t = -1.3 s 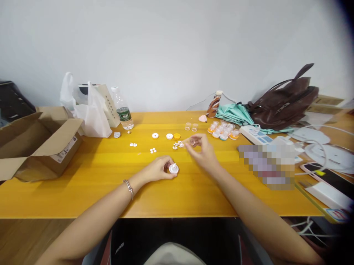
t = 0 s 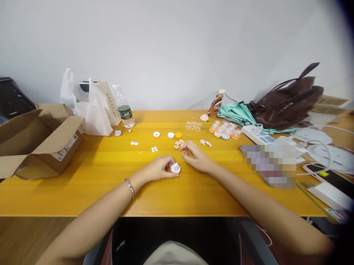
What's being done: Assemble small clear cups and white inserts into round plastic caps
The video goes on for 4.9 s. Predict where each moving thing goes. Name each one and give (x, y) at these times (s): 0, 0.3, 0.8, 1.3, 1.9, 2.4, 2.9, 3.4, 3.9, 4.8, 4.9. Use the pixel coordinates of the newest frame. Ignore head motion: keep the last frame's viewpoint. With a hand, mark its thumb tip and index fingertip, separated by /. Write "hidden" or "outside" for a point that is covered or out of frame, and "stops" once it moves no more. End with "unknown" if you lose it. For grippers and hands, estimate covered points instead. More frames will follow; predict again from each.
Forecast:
white perforated basket flap: hidden hidden hidden hidden (178, 160) (177, 159) (178, 158) (180, 161) (178, 160) (185, 149) (184, 148)
white holder stem insert: (176, 167) (177, 167) (178, 167) (179, 168) (178, 161) (178, 161) (177, 159) (178, 162) (177, 160) (174, 155) (173, 155)
left hand: (179, 177)/(175, 168) (179, 176)/(178, 169) (178, 172)/(180, 163) (180, 169)/(181, 169) (180, 165)/(178, 162) (180, 166)/(182, 156) (175, 162)/(181, 154) (174, 165)/(180, 159) (176, 163)/(178, 159) (174, 160)/(175, 153) (174, 160)/(175, 153)
right hand: (183, 154)/(180, 151) (180, 174)/(178, 164) (179, 174)/(178, 162) (179, 175)/(176, 171) (181, 173)/(177, 164) (180, 161)/(178, 164) (179, 157)/(176, 155) (178, 161)/(174, 160) (180, 157)/(177, 158) (185, 148)/(185, 148) (183, 148)/(184, 148)

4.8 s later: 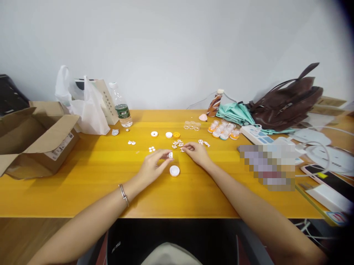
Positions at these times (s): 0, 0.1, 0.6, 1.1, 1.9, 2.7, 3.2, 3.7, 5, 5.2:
white perforated basket flap: (170, 155) (170, 155) (174, 160) (177, 161) (177, 162) (180, 163) (180, 164) (177, 158) stops
white holder stem insert: (170, 155) (170, 155) (174, 161) (176, 161) (175, 163) (177, 163) (175, 161) (171, 157) (174, 160) (174, 160)
left hand: (171, 160)/(172, 154) (170, 160)/(171, 153) (176, 162)/(179, 165) (175, 160)/(175, 162) (175, 160)/(174, 171) (176, 161)/(177, 171) (174, 160)/(170, 170) (171, 156)/(168, 167) stops
right hand: (182, 148)/(183, 148) (181, 148)/(182, 148) (178, 155)/(175, 154) (176, 164)/(174, 159) (174, 169)/(176, 162) (178, 157)/(175, 159) (179, 157)/(176, 160) (179, 155)/(179, 160) (176, 159)/(180, 168) (177, 160)/(179, 167)

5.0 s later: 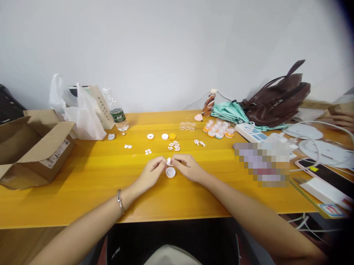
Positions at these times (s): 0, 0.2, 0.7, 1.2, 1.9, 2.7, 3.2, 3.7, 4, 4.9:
white perforated basket flap: (171, 162) (171, 162) (172, 162) (182, 145) (180, 149) stops
white holder stem insert: (169, 161) (169, 162) (169, 161) (152, 149) (160, 153) (170, 160) (195, 134) (206, 142) stops
left hand: (166, 160)/(162, 170) (166, 160)/(162, 170) (166, 160)/(163, 170) (152, 150)/(153, 158) (158, 154)/(158, 163) (168, 160)/(167, 170) (167, 161)/(166, 169) (166, 161)/(166, 169) (167, 161)/(166, 169) (174, 177)/(173, 168)
right hand: (171, 160)/(175, 169) (172, 161)/(175, 169) (171, 161)/(177, 169) (183, 144)/(184, 145) (182, 146)/(182, 145) (168, 165)/(166, 161) (192, 137)/(192, 134) (204, 142)/(207, 142) (202, 142)/(205, 142) (171, 182)/(172, 169)

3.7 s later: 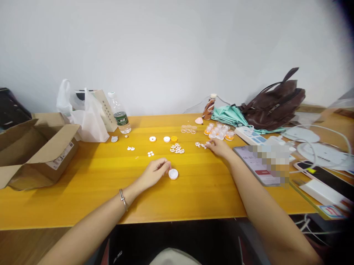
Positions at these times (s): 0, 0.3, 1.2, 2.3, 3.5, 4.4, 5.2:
round white disc insert: (173, 174) (173, 174) (174, 172) (169, 162) (167, 137) stops
left hand: (169, 162)/(169, 171) (169, 163)/(169, 170) (176, 179)/(175, 170) (170, 165)/(170, 159) (168, 147)/(168, 144) (176, 176)/(173, 174) (174, 173)/(171, 175)
right hand: (205, 145)/(207, 144) (203, 145)/(206, 145) (173, 184)/(175, 171) (174, 181)/(174, 170) stops

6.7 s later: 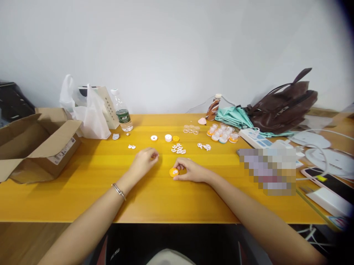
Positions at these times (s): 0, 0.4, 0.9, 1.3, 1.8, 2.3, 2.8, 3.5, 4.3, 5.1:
small white gear: (176, 171) (175, 171) (175, 170) (176, 167) (176, 168) (166, 159) (158, 151) (156, 153) stops
left hand: (157, 156)/(158, 158) (150, 158)/(149, 158) (174, 203)/(174, 203) (175, 178)/(174, 168) (173, 174)/(175, 161) (171, 176)/(174, 161) (170, 181)/(172, 169) (169, 179)/(172, 167) (172, 173)/(176, 172) (170, 172)/(176, 171)
right hand: (174, 179)/(176, 171) (175, 177)/(174, 171) (177, 180)/(174, 169) (178, 170)/(176, 169) (179, 169)/(176, 169) (177, 172)/(173, 171) (160, 151)/(160, 153) (176, 170)/(171, 166) (178, 178)/(175, 170) (178, 174)/(175, 170)

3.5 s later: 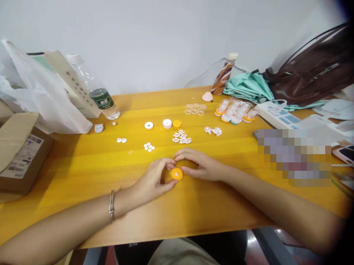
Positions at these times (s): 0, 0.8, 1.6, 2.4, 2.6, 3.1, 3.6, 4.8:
round orange cap: (176, 174) (181, 172) stops
left hand: (174, 181)/(176, 165) (177, 174)/(181, 171) (175, 173)/(182, 171) (174, 171)/(180, 169) (173, 172)/(179, 169) (174, 171)/(179, 169) (178, 171)/(179, 170) (177, 170)/(179, 169)
right hand: (182, 170)/(175, 164) (185, 178)/(180, 169) (185, 174)/(181, 168) stops

